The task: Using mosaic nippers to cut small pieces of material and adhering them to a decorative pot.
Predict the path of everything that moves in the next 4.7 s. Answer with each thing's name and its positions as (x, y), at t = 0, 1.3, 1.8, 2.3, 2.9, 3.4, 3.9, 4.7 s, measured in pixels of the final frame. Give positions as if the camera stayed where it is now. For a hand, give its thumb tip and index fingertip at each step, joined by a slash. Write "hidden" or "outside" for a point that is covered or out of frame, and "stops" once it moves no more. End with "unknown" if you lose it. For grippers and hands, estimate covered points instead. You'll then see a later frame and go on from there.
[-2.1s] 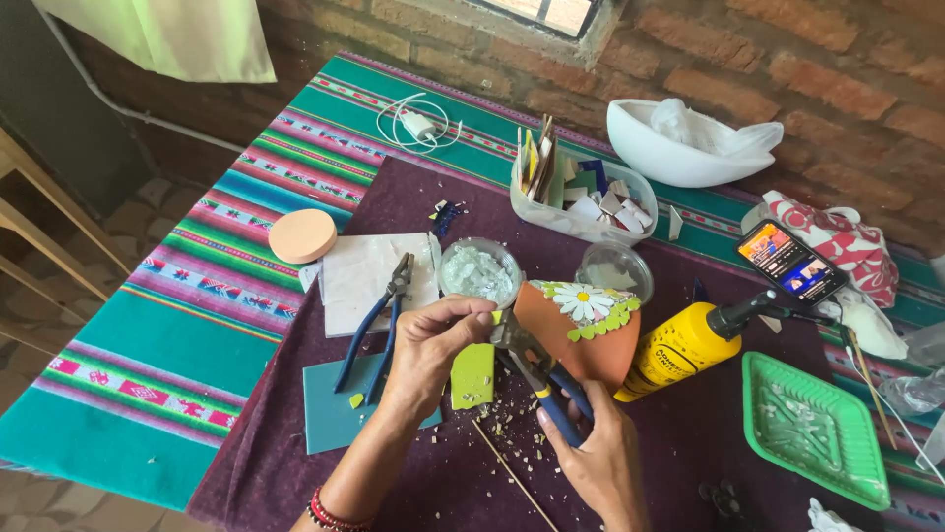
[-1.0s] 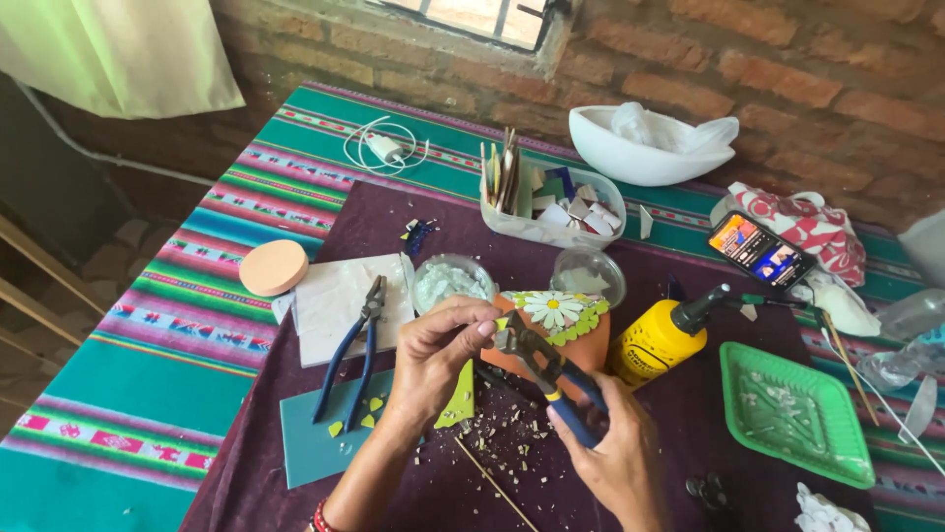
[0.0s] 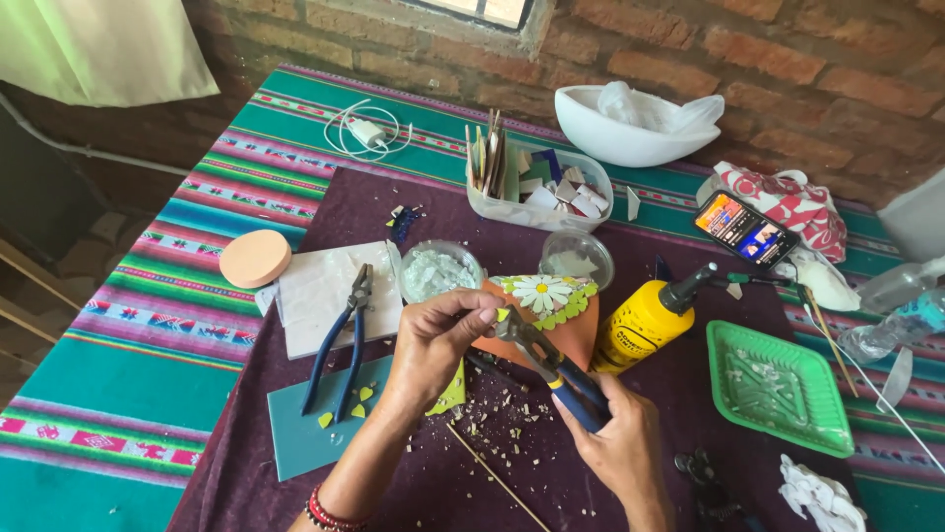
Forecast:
blue-handled tile nippers with yellow bands: (551, 364) (520, 377) (521, 385) stops
small lime-green tile piece: (502, 315) (475, 325) (480, 331) (467, 328) (478, 334) (481, 334) (471, 327) (481, 332)
left hand: (494, 313)/(503, 305) (471, 327)/(470, 318) (477, 331)/(478, 325) (463, 328)/(454, 310) (475, 335)/(472, 320) (476, 334)/(475, 326) (471, 332)/(462, 312) (477, 336)/(476, 327)
right hand: (555, 401)/(577, 402) (522, 419)/(545, 402) (521, 427)/(547, 424) (523, 428)/(551, 431) (526, 428)/(550, 406) (526, 430)/(552, 425) (525, 429)/(548, 411) (526, 429)/(548, 406)

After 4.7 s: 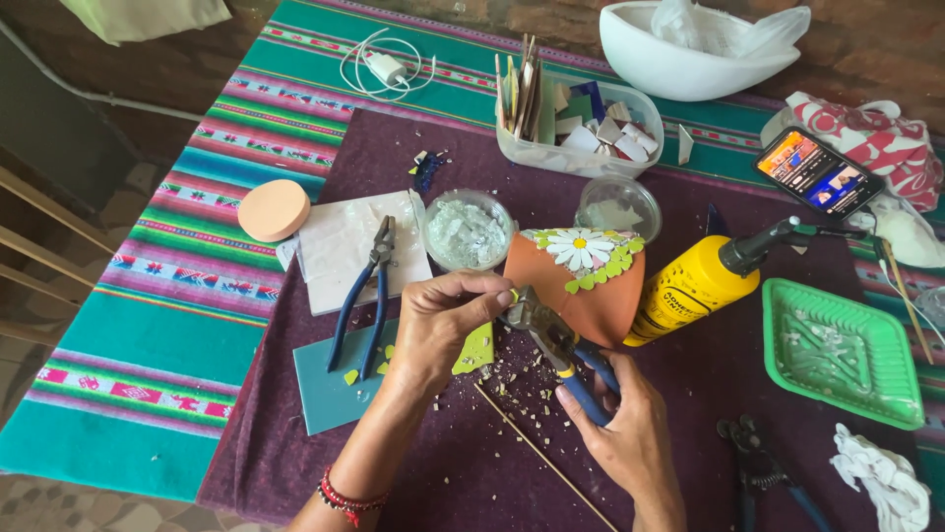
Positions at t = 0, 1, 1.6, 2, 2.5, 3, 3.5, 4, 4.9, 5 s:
right hand: (561, 393)/(585, 370) (562, 397)/(592, 403) (565, 393)/(588, 368) (564, 396)/(587, 369) (561, 397)/(582, 379) (567, 397)/(595, 404) (567, 394)/(588, 376) (566, 394)/(589, 386) (562, 398)/(582, 376) (562, 398)/(583, 378)

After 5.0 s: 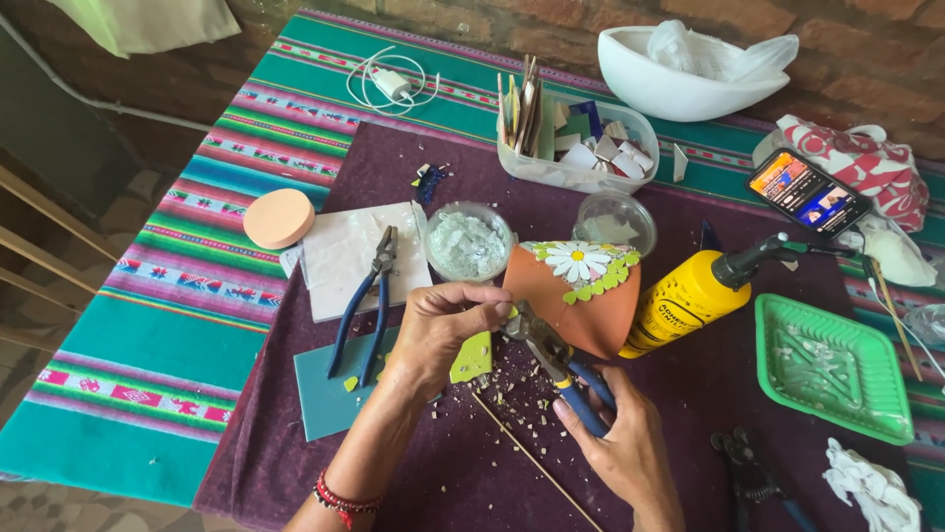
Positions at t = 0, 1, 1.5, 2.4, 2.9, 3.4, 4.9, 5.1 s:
right hand: (558, 408)/(579, 389) (559, 408)/(581, 393) (560, 407)/(584, 392) (558, 409)/(585, 408) (559, 410)/(580, 391) (559, 411)/(579, 389) (560, 414)/(582, 401) (560, 412)/(593, 420)

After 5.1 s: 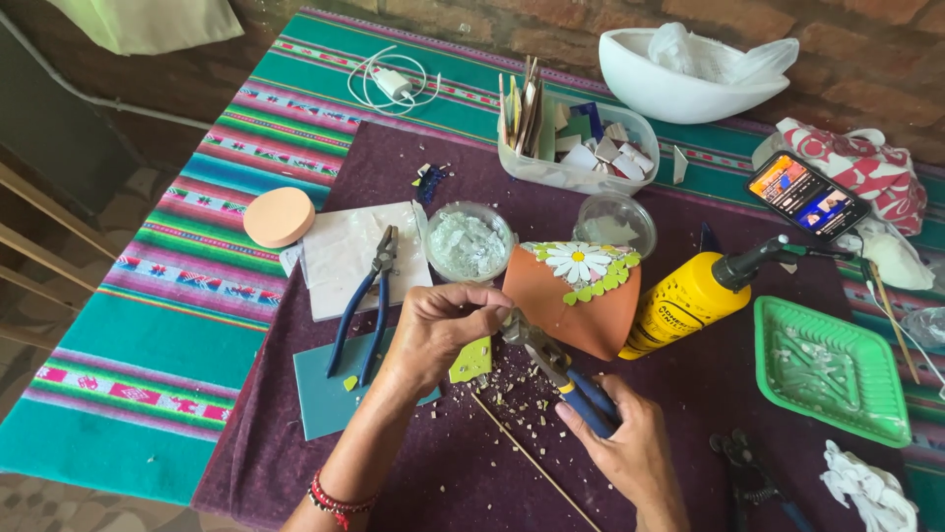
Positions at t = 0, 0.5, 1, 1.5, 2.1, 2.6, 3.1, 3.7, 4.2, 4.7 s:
blue-handled tile nippers with yellow bands: (558, 366) (560, 366) (560, 366) (560, 366) (569, 366) (570, 348) (528, 315) (540, 346) (557, 342) (553, 345)
small lime-green tile piece: (509, 316) (508, 312) (513, 315) (511, 315) (514, 314) (513, 307) hidden hidden (512, 296) (512, 300)
left hand: (505, 311)/(510, 306) (503, 310)/(506, 301) (508, 309)/(511, 305) (508, 310)/(511, 307) (506, 309)/(516, 296) (513, 313)/(511, 273) (551, 353)/(548, 338) (544, 377)/(541, 362) (512, 308)/(511, 286) (509, 308)/(509, 296)
right hand: (559, 413)/(592, 420) (559, 414)/(578, 396) (560, 415)/(578, 390) (558, 415)/(581, 406) (577, 416)/(607, 425) (569, 400)/(583, 363) (504, 402)/(581, 364) (514, 412)/(528, 415) (559, 379)/(583, 365) (555, 383)/(576, 353)

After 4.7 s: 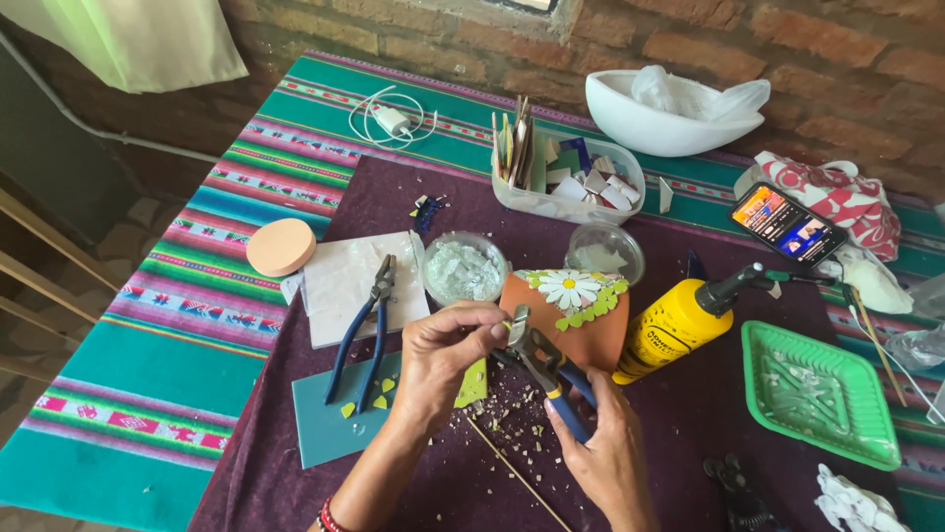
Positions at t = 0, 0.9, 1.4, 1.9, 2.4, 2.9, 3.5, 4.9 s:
left hand: (502, 332)/(501, 321) (504, 334)/(505, 327) (506, 337)/(506, 328) (501, 331)/(503, 321) (486, 315)/(501, 316) (501, 330)/(499, 326) stops
right hand: (549, 407)/(568, 377) (550, 411)/(568, 386) (550, 417)/(556, 405) (547, 412)/(554, 412) (552, 410)/(561, 413) (546, 415)/(564, 410) (547, 413)/(565, 392) (546, 416)/(563, 396)

